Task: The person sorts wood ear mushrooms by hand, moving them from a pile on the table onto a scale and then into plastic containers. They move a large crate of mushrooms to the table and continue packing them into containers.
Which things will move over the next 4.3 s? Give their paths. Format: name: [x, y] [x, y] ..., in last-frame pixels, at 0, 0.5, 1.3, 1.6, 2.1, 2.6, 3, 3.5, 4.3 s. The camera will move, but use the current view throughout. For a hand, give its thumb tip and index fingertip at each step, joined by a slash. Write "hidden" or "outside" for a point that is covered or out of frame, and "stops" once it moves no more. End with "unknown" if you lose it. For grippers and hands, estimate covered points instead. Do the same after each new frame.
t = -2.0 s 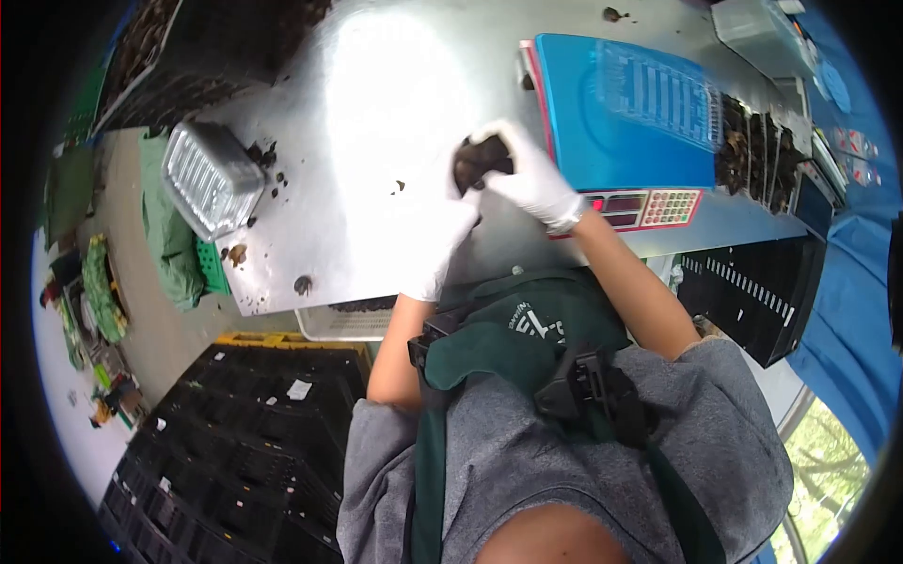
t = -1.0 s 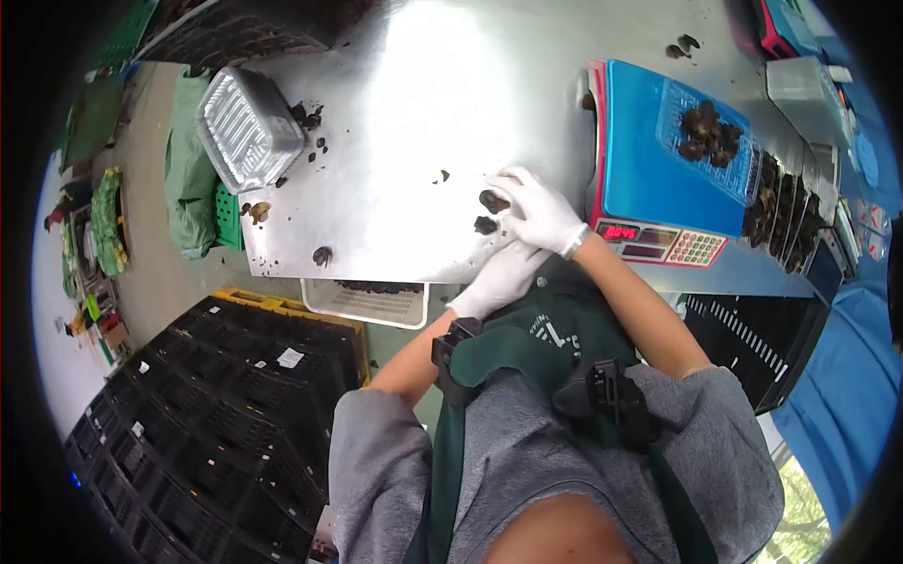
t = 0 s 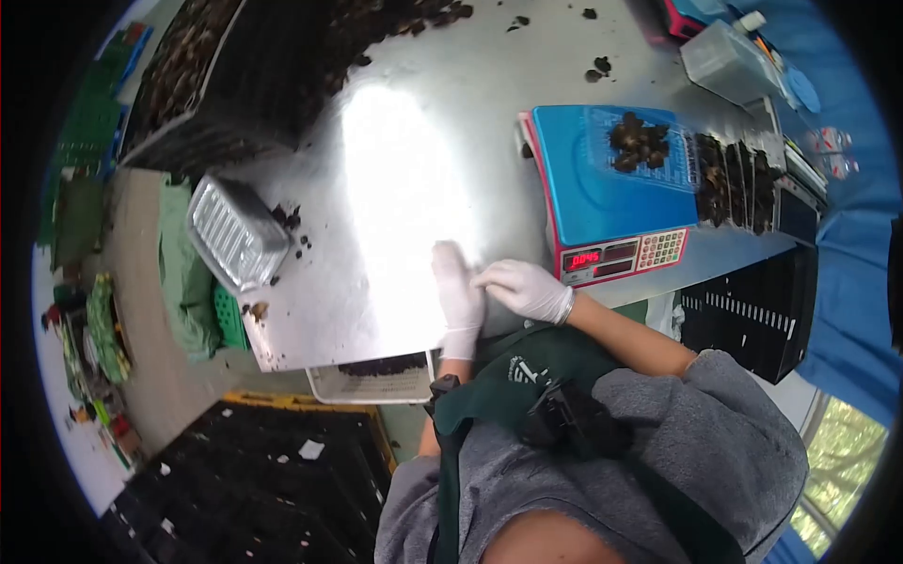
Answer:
small brown mushroom piece: hidden hidden [480, 134] [538, 105] [614, 126] [614, 126] [614, 126] [614, 126] hidden
small round mushroom piece: [593, 76] [593, 76] [593, 76] [592, 75] [653, 69] hidden hidden hidden hidden
left hand: [470, 270]/[443, 245] [459, 210]/[448, 196] [488, 137]/[480, 128] [547, 108]/[535, 88] [574, 129]/[575, 110] [533, 158]/[534, 152] [557, 183]/[541, 162] [555, 197]/[525, 170] [668, 266]/[673, 265]
right hand: [492, 287]/[480, 285] [616, 208]/[605, 199] [612, 63]/[604, 60] [597, 73]/[594, 71] [649, 75]/[637, 68] [523, 41]/[508, 46] [725, 140]/[717, 132] [688, 189]/[693, 176] [645, 339]/[638, 347]

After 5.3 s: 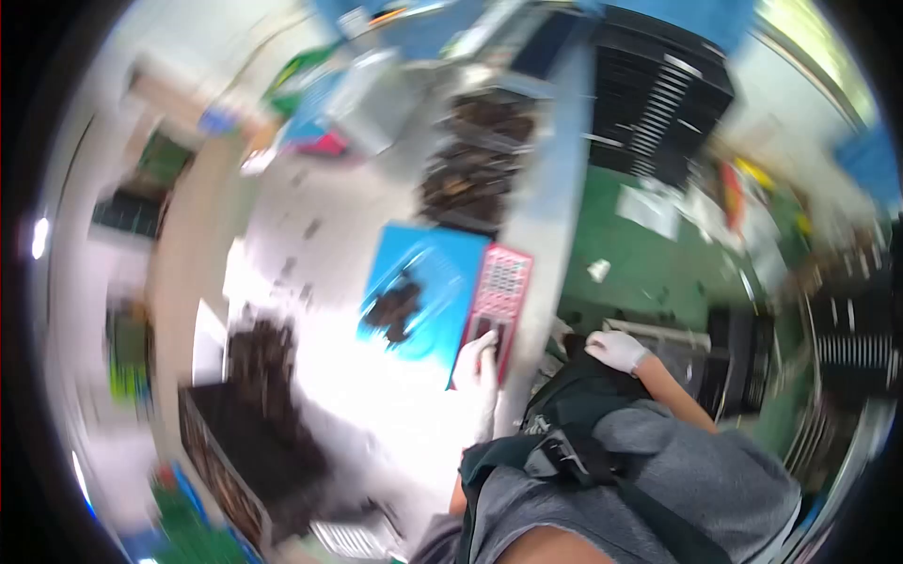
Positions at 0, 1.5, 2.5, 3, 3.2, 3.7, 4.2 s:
left hand: [487, 351]/[489, 338] [347, 456]/[330, 464] [362, 423]/[343, 423] [319, 433]/[305, 434] [333, 435]/[324, 427] [387, 456]/[368, 453] [378, 442]/[367, 442]
right hand: [586, 349]/[590, 347] [257, 395]/[247, 384] [332, 492]/[334, 493] [324, 409]/[312, 402] [322, 398]/[304, 387] [390, 442]/[374, 433] [326, 416]/[324, 413]

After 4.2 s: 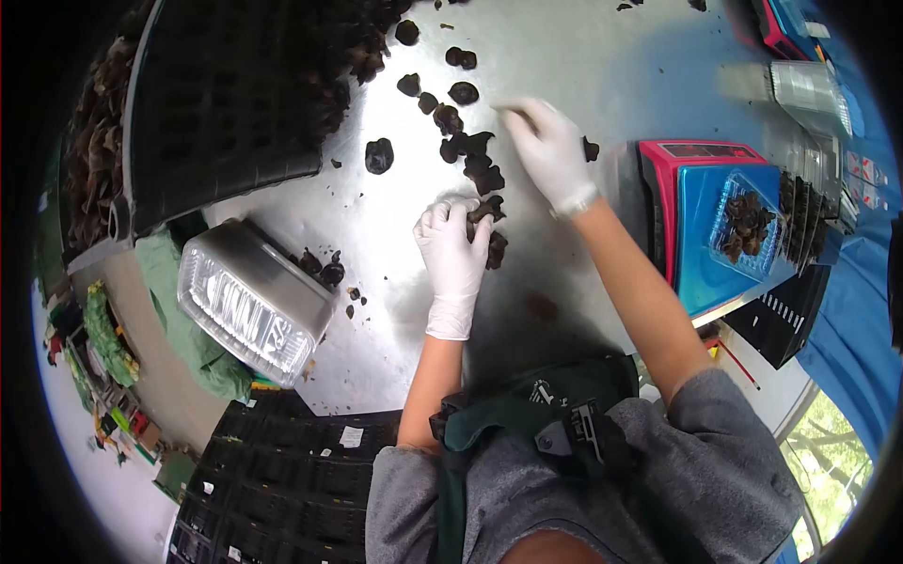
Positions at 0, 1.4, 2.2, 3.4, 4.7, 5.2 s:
gathered heap of wood ear mushrooms: hidden hidden [526, 317] [517, 289] stops
left hand: [489, 223]/[474, 205] [431, 343]/[399, 319] [520, 338]/[525, 300] [485, 212]/[476, 172] [489, 142]/[481, 90] [374, 241]/[326, 226]
right hand: [507, 118]/[499, 104] [601, 264]/[595, 248] [571, 159]/[567, 133] [427, 85]/[411, 47] [544, 237]/[536, 201] [456, 61]/[452, 52]

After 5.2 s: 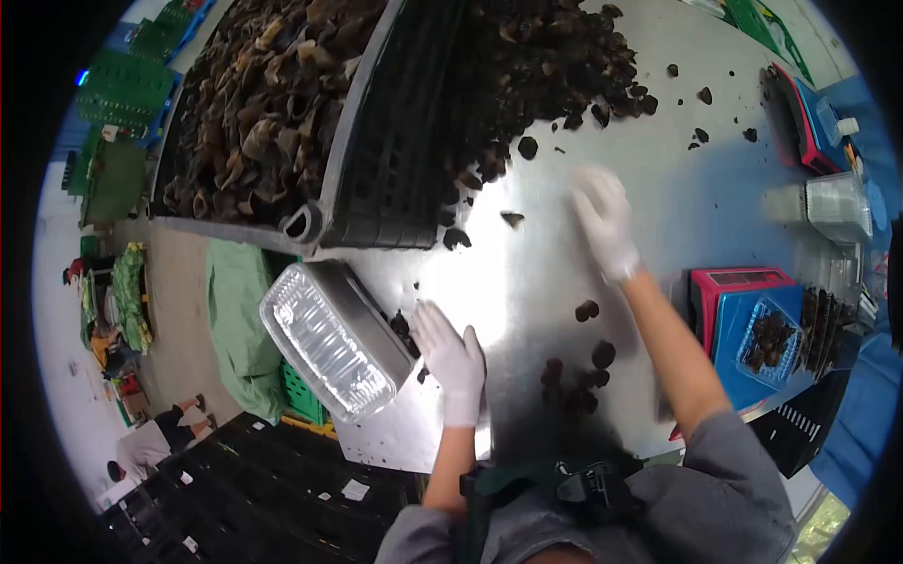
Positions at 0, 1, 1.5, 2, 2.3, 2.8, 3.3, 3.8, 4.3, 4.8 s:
gathered heap of wood ear mushrooms: [570, 391] [570, 391] [570, 391] [570, 391] [570, 391] [580, 365] [584, 370] [589, 381] [578, 379] [578, 379]
triangular dark mushroom piece: hidden hidden hidden hidden [514, 259] [514, 259] [514, 259] [515, 258] [416, 308] [416, 308]
large brown wood ear mushroom: hidden hidden hidden hidden hidden hidden hidden hidden [551, 284] [505, 336]
left hand: [466, 321]/[428, 296] [529, 251]/[510, 211] [538, 381]/[546, 354] [541, 282]/[539, 254] [523, 275]/[493, 240] [539, 390]/[545, 368] [537, 306]/[538, 281] [575, 346]/[579, 325] [526, 382]/[534, 366] [509, 397]/[515, 387]
right hand: [575, 192]/[572, 182] [612, 210]/[631, 179] [603, 285]/[608, 275] [589, 181]/[582, 157] [630, 215]/[644, 187] [608, 352]/[609, 350] [603, 291]/[602, 273] [534, 250]/[526, 240] [545, 282]/[531, 269] [516, 333]/[481, 342]

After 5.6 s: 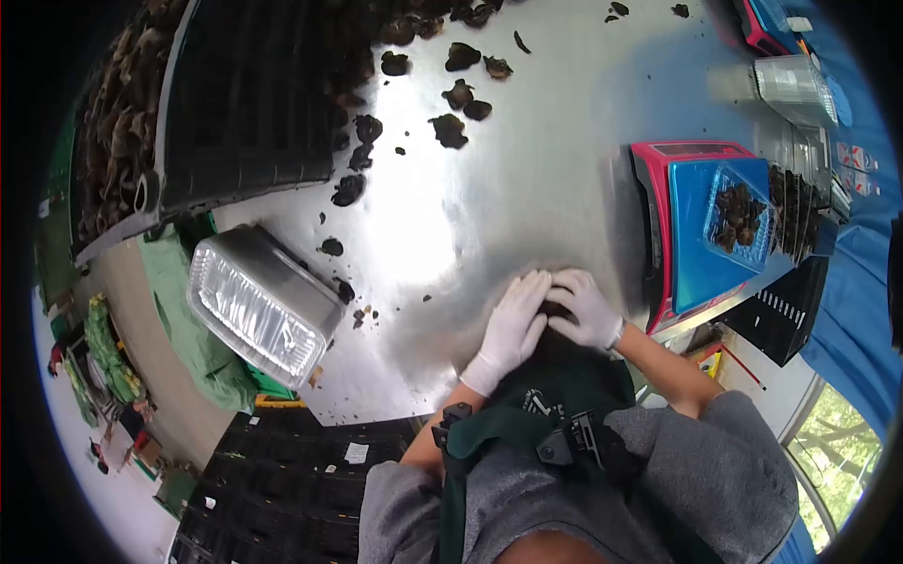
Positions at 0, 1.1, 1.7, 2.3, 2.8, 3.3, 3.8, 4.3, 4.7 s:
cupped wood ear mushroom: [461, 56] [449, 135] hidden hidden hidden hidden hidden hidden hidden
left hand: [542, 319]/[546, 276] [460, 141]/[434, 119] [583, 269]/[585, 233] [534, 217]/[529, 169] [430, 223]/[407, 194] [463, 133]/[418, 102] [452, 128]/[400, 102] [460, 129]/[436, 90] [471, 185]/[448, 151]
right hand: [552, 323]/[541, 293] [497, 147]/[499, 130] [384, 162]/[373, 137] [367, 294]/[347, 285] [396, 210]/[373, 211] outside [499, 30]/outside [508, 42]/[520, 15] [557, 125]/[571, 86]

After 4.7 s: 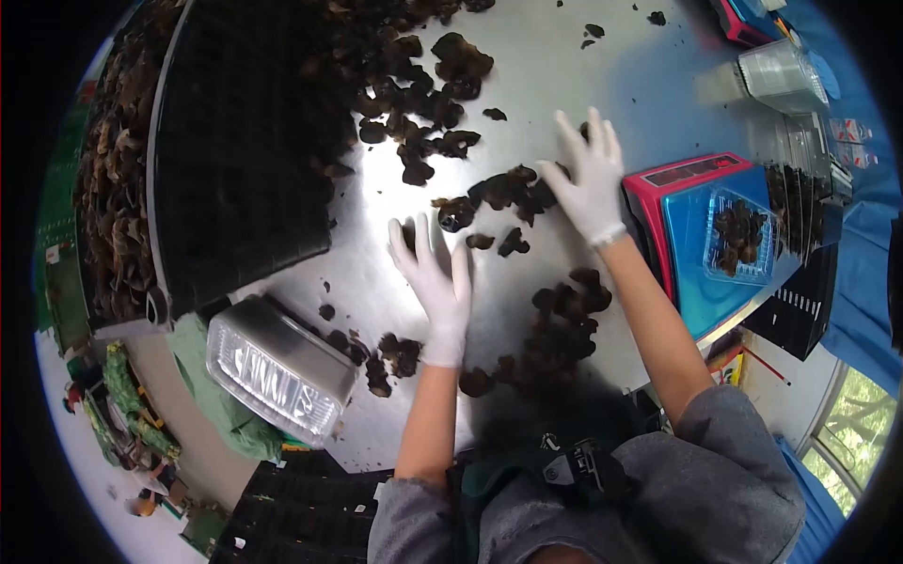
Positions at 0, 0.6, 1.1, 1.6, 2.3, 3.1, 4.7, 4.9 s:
gathered heap of wood ear mushrooms: [557, 336] [557, 336] [557, 336] [569, 337] [575, 339] [547, 357] stops
broad brown wood ear mushroom: hidden hidden [505, 221] [503, 231] [533, 265] [563, 301] stops
left hand: [463, 247]/[436, 216] [442, 306]/[434, 282] [487, 360]/[476, 325] [544, 351]/[550, 324] [563, 346]/[561, 312] [439, 327]/[431, 312] [481, 404]/[462, 385] [477, 407]/[466, 393]
right hand: [542, 174]/[552, 131] [533, 190]/[530, 160] [520, 268]/[492, 250] [512, 242]/[499, 221] [473, 265]/[460, 250] [570, 277]/[555, 266] [438, 312]/[425, 302] [442, 349]/[435, 341]

